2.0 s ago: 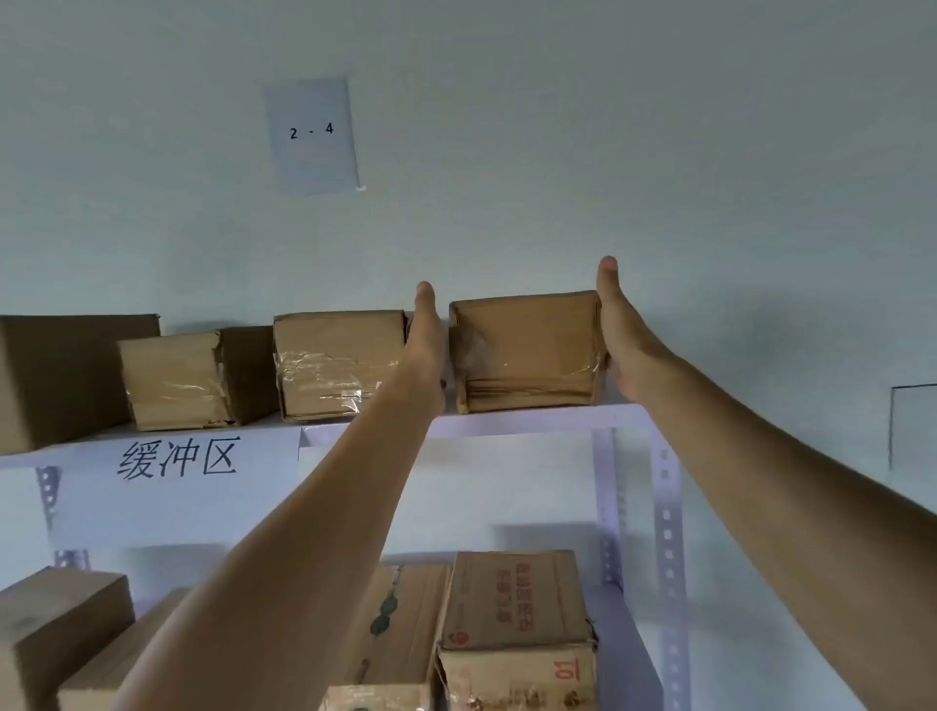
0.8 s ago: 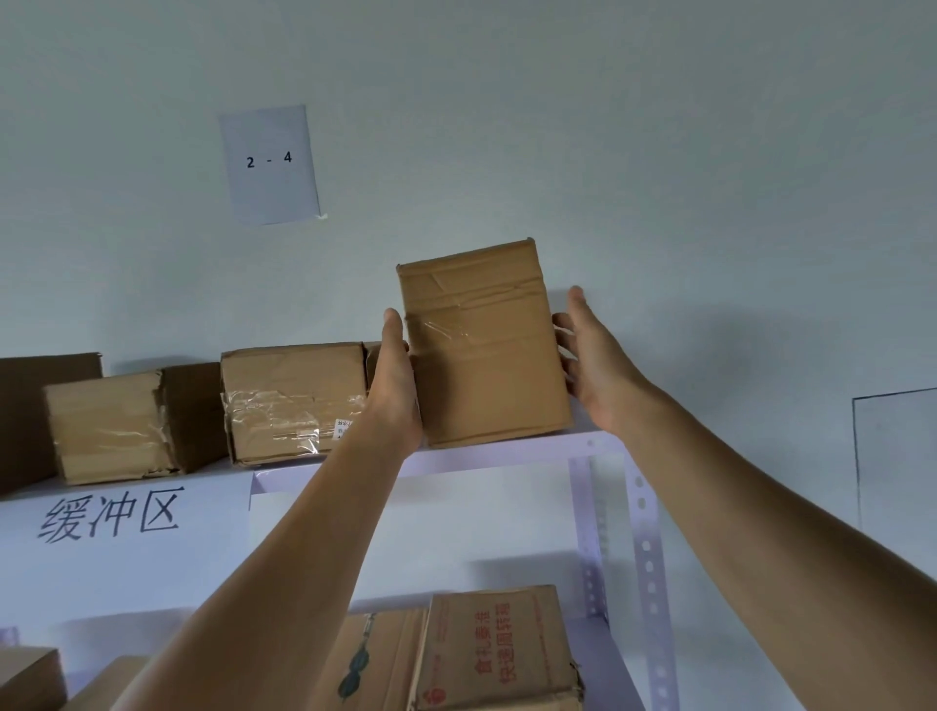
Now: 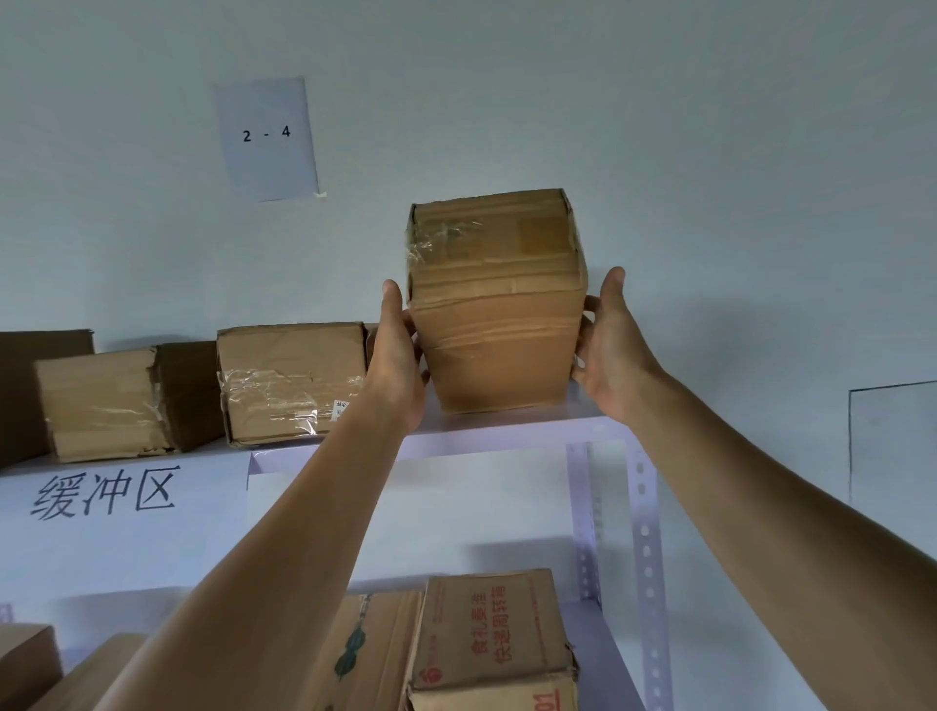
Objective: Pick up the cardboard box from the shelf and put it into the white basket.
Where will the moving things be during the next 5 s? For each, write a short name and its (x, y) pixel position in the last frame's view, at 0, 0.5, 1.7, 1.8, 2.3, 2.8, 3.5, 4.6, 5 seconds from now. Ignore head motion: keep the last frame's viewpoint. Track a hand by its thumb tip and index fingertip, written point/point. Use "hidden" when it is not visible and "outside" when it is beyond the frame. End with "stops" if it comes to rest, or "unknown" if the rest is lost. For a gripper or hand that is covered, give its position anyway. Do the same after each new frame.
cardboard box with QR label: (496, 299) (494, 335) (517, 318) (519, 315) (490, 387) outside hidden outside outside
left hand: (385, 282)/(445, 298) (386, 302)/(450, 319) (387, 317)/(447, 315) (378, 314)/(446, 312) (254, 377)/(397, 346) outside outside outside outside
right hand: (615, 273)/(550, 309) (600, 277)/(532, 314) (622, 278)/(547, 279) (625, 276)/(551, 273) (594, 322)/(515, 317) (341, 416)/(185, 424) outside outside outside

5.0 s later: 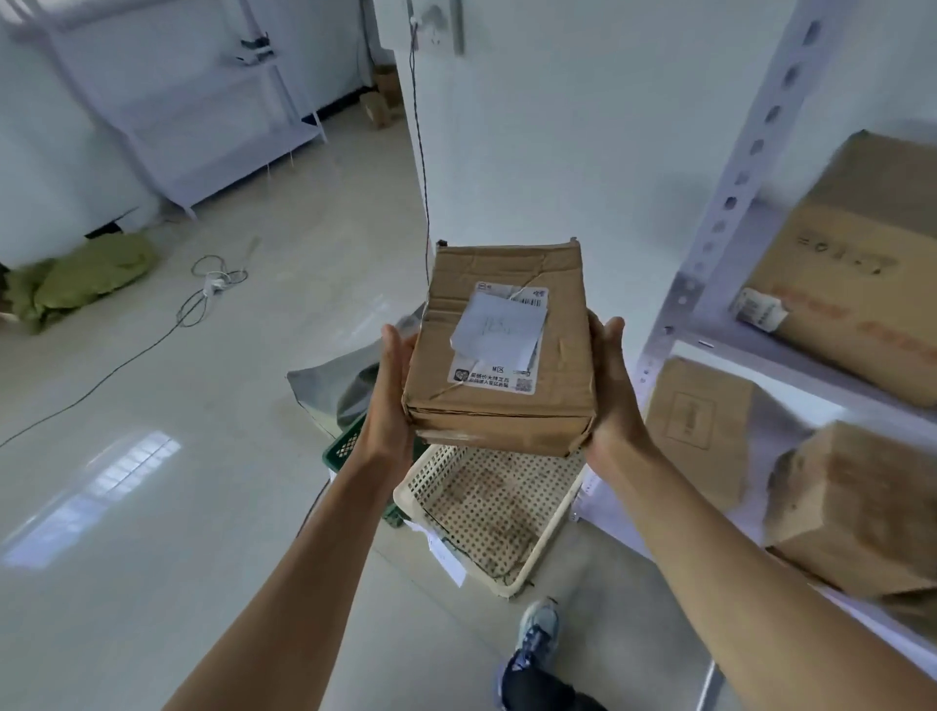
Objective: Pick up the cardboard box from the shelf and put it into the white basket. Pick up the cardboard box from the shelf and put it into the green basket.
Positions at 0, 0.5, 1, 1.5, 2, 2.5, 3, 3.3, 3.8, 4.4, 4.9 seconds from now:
cardboard box with QR label: (502, 347) (517, 338) (512, 388) (511, 418) (514, 415) (512, 414) (498, 402) (498, 402) (498, 402) hidden hidden
left hand: (391, 321)/(456, 322) (448, 314)/(482, 331) (479, 370)/(500, 383) (492, 400)/(494, 418) (506, 420)/(501, 414) (504, 419)/(497, 414) (510, 344)/(517, 353) (511, 301)/(522, 304) (564, 327)/(605, 318) unknown
right hand: (610, 325)/(550, 319) (586, 335)/(554, 331) (559, 393)/(537, 385) (544, 424)/(523, 422) (541, 425)/(523, 425) (542, 423)/(540, 429) (555, 367)/(560, 362) (555, 314)/(567, 307) (646, 346)/(675, 308) unknown

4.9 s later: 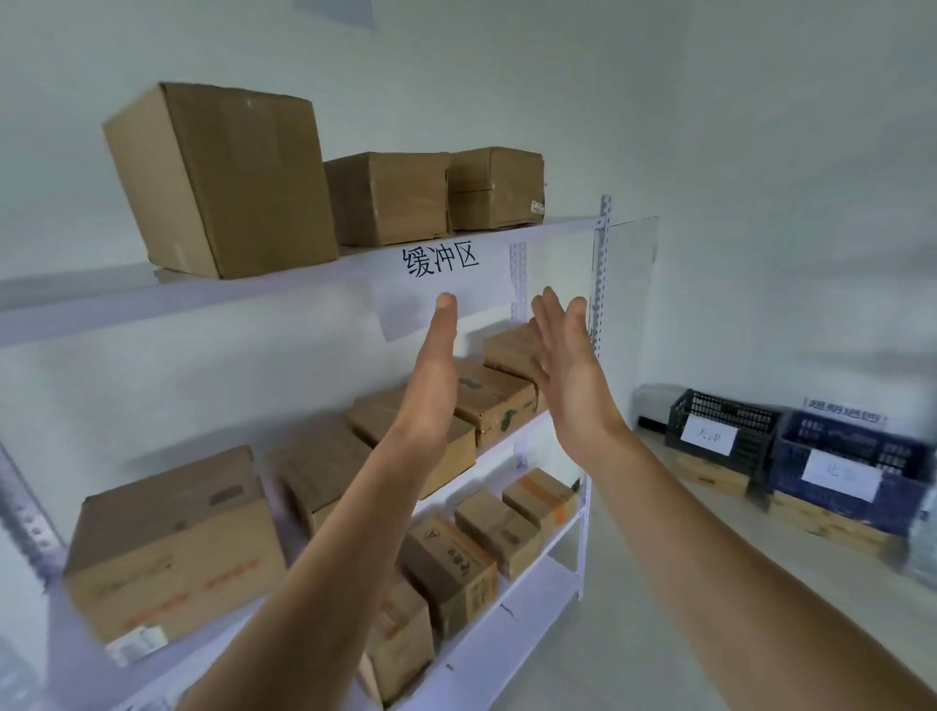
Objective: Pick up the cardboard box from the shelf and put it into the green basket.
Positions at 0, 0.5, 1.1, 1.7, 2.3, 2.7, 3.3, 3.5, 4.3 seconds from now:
taped cardboard box with barcode label: (496, 188) (496, 188) (496, 188) (506, 188) (511, 163) (503, 144) (508, 161) (511, 148) (523, 188)
left hand: (443, 292)/(447, 292) (513, 200)/(487, 210) (492, 157)/(462, 176) (467, 145)/(487, 174) (474, 127)/(486, 172) (468, 122)/(472, 147) (473, 121)/(468, 157) (464, 117)/(469, 142) (491, 134)/(516, 164)
right hand: (575, 299)/(544, 287) (644, 228)/(598, 227) (605, 176)/(574, 178) (558, 145)/(520, 177) (560, 133)/(531, 154) (560, 140)/(516, 148) (562, 136)/(524, 157) (569, 137)/(533, 145) (572, 145)/(523, 167)

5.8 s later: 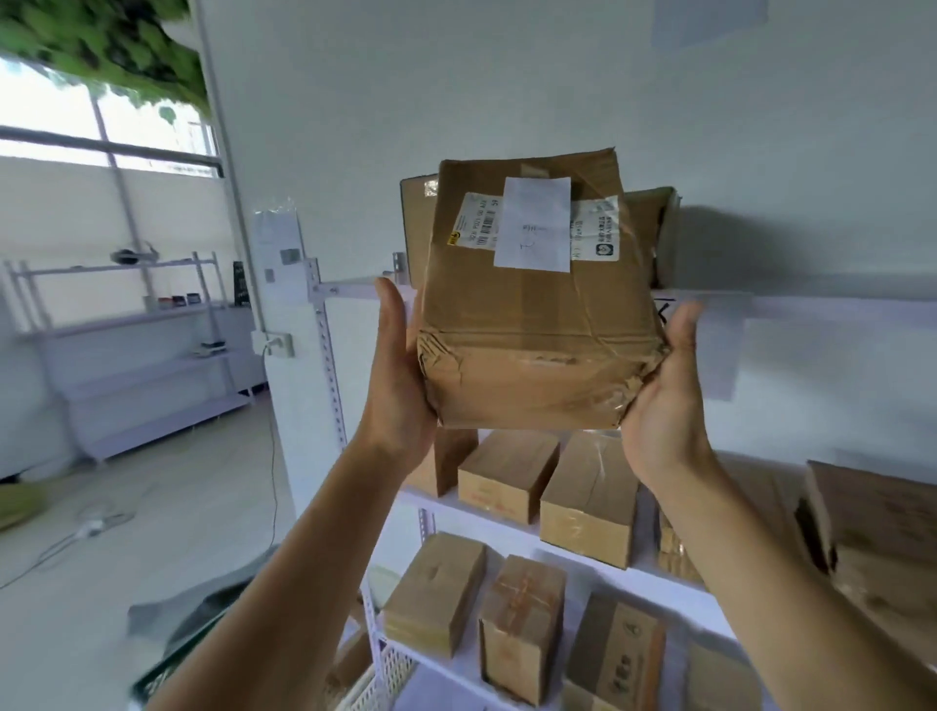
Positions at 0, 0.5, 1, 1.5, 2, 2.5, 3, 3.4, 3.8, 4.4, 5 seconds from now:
taped cardboard box with barcode label: (536, 290) (304, 404) (231, 457) (173, 467) (151, 472) (207, 476) (239, 503) (259, 541) (277, 564) (285, 581) (288, 585)
left hand: (383, 292)/(461, 284) (156, 410)/(236, 399) (114, 452)/(175, 451) (92, 455)/(142, 455) (101, 449)/(142, 457) (180, 459)/(204, 470) (222, 489)/(239, 501) (250, 529)/(260, 542) (273, 554)/(278, 565) (275, 588)/(279, 581) (274, 595)/(278, 593)
right hand: (661, 301)/(579, 288) (399, 404)/(361, 390) (288, 436)/(266, 435) (220, 449)/(210, 449) (193, 459)/(192, 460) (229, 466)/(229, 471) (254, 495)/(260, 509) (272, 536)/(277, 552) (292, 563)/(291, 573) (300, 588)/(292, 591) (301, 590)/(294, 597)

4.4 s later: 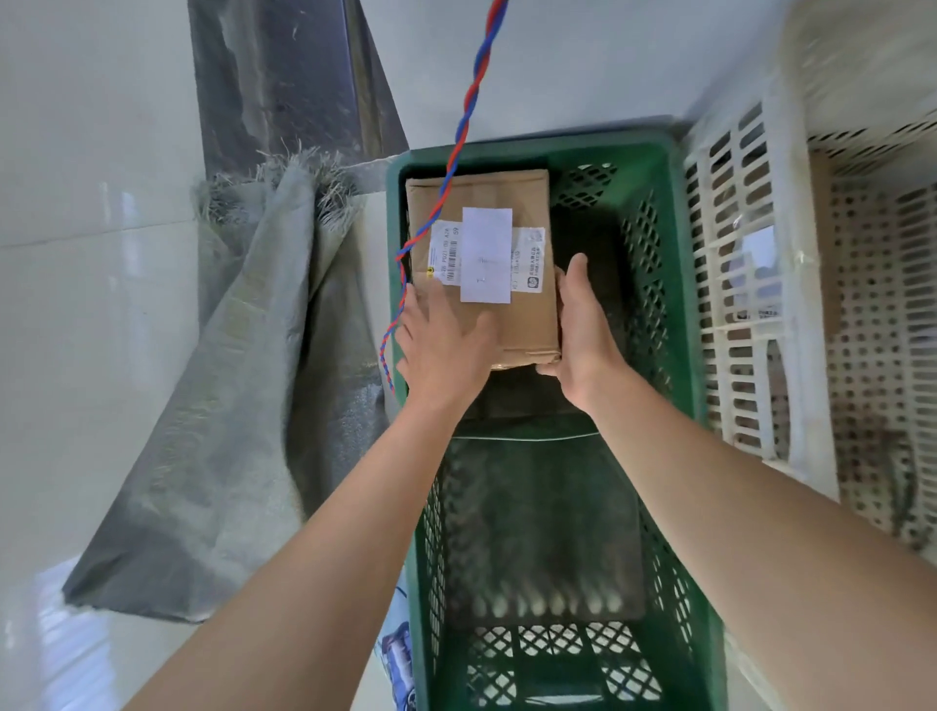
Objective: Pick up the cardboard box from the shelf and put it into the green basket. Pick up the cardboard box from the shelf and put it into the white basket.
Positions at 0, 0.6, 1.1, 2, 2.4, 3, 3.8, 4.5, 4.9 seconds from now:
left hand: (484, 310)/(437, 278) (475, 320)/(444, 300) (572, 233)/(536, 226) unknown
right hand: (575, 256)/(512, 273) (557, 257)/(502, 275) (754, 128)/(680, 141) unknown

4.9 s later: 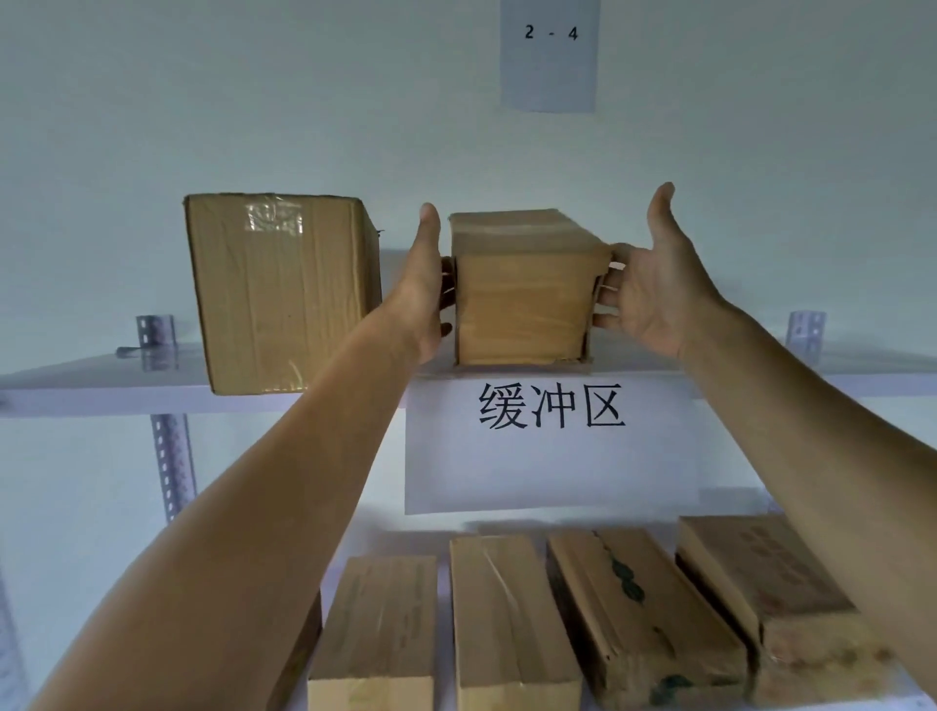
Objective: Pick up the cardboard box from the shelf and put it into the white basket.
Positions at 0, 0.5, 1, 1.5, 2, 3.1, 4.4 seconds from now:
cardboard box labeled 7786: (527, 287) (538, 253) (537, 253) (547, 297) (557, 298) (533, 284) outside
left hand: (428, 199)/(483, 263) (449, 207)/(482, 234) (435, 196)/(476, 230) (439, 233)/(483, 289) (432, 217)/(517, 244) (338, 285)/(467, 242) outside
right hand: (660, 184)/(573, 260) (677, 225)/(580, 253) (683, 216)/(582, 249) (674, 241)/(575, 298) (685, 232)/(573, 255) (737, 289)/(589, 259) outside

